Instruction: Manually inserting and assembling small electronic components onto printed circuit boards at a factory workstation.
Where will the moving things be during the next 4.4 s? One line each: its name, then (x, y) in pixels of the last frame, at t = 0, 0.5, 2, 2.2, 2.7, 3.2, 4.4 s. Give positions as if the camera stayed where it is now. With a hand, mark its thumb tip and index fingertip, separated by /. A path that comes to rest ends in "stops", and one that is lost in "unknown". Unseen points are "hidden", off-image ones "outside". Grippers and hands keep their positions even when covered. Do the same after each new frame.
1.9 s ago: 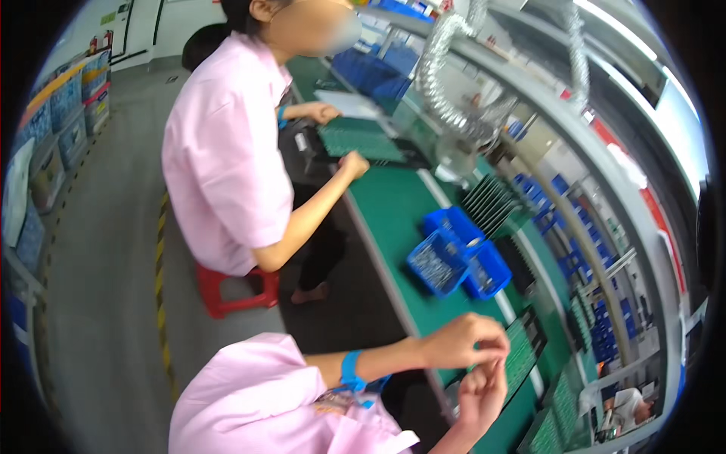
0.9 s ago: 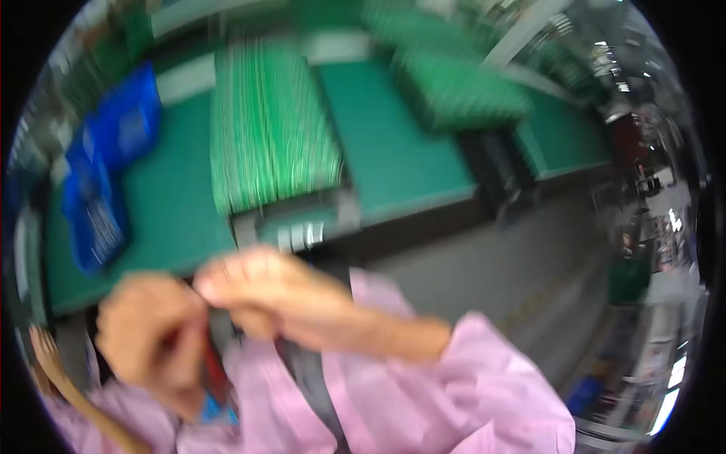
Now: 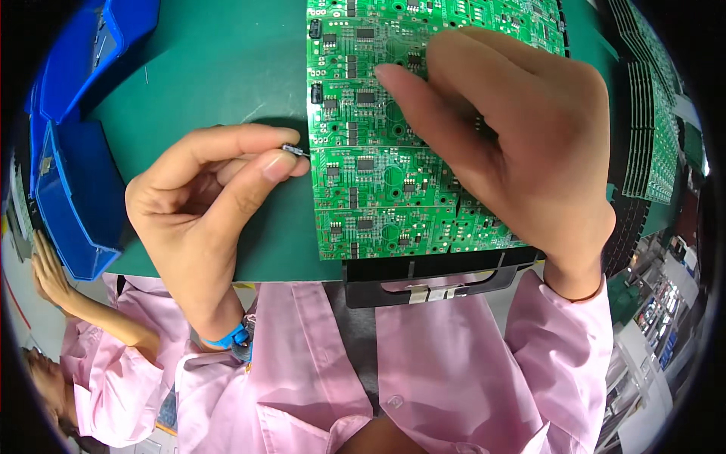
left hand: (272, 164)/(271, 138) (289, 155)/(290, 133) (246, 242)/(247, 216) (297, 328)/(305, 307) (351, 347)/(362, 327) (355, 347)/(362, 314) (443, 418)/(453, 426)
right hand: (412, 82)/(471, 115) (406, 92)/(464, 109) (387, 96)/(471, 128) (470, 194)/(526, 244) (491, 234)/(532, 264) (561, 414)/(556, 402) (474, 404)/(430, 429)

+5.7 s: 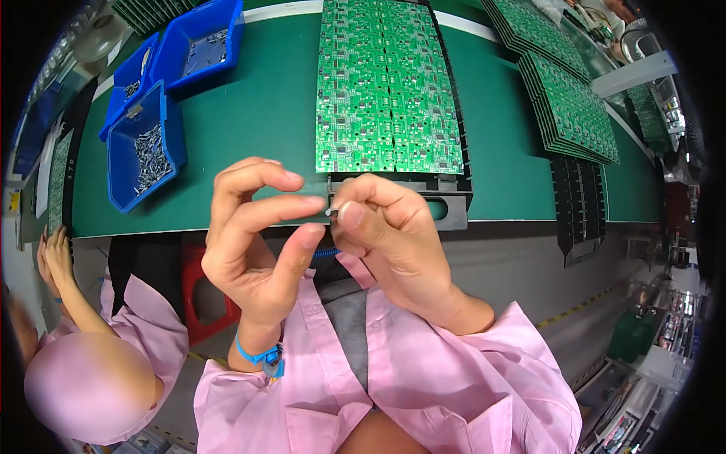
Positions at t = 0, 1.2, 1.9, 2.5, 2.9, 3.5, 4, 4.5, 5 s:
green circuit board panel: (386, 77) (386, 77) (386, 77) (386, 77) (386, 77) (386, 77) (386, 77) (386, 71) (383, 57)
small black capacitor: (332, 212) (317, 134) (325, 133) hidden hidden hidden hidden hidden hidden
left hand: (328, 229)/(317, 205) (312, 144)/(310, 136) (313, 143)/(313, 133) (319, 144)/(319, 131) (295, 160)/(293, 139) (180, 265)/(177, 242) (269, 229)/(266, 199) (407, 174)/(414, 162) (400, 159)/(413, 150)
right hand: (336, 216)/(326, 210) (362, 109)/(381, 86) (361, 113)/(375, 78) (362, 113)/(376, 78) (347, 108)/(364, 74) (43, 161)/(71, 135) outside outside outside

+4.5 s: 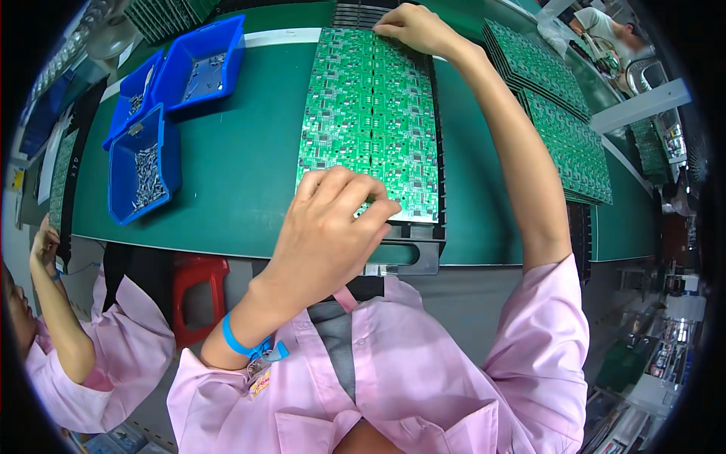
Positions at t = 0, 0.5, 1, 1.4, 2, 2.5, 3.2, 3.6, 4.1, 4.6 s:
green circuit board panel: (372, 113) (368, 100) (343, 51) (474, 9) (618, 158) (602, 139) (589, 100) (563, 65) stops
left hand: (378, 222)/(385, 212) (371, 209)/(383, 202) (200, 189)/(210, 182) (178, 72)/(164, 34) (566, 110)/(549, 80) (579, 118)/(561, 98) (563, 73)/(548, 62) (522, 39)/(514, 36) (509, 41)/(501, 36) (506, 43)/(497, 37)
right hand: (384, 29)/(389, 29) (382, 21)/(384, 24) outside (601, 53)/(589, 58) (655, 190)/(647, 187) (631, 168)/(626, 165) (623, 130)/(618, 129) (598, 82)/(592, 82) (589, 75)/(581, 75) (597, 77)/(585, 76)

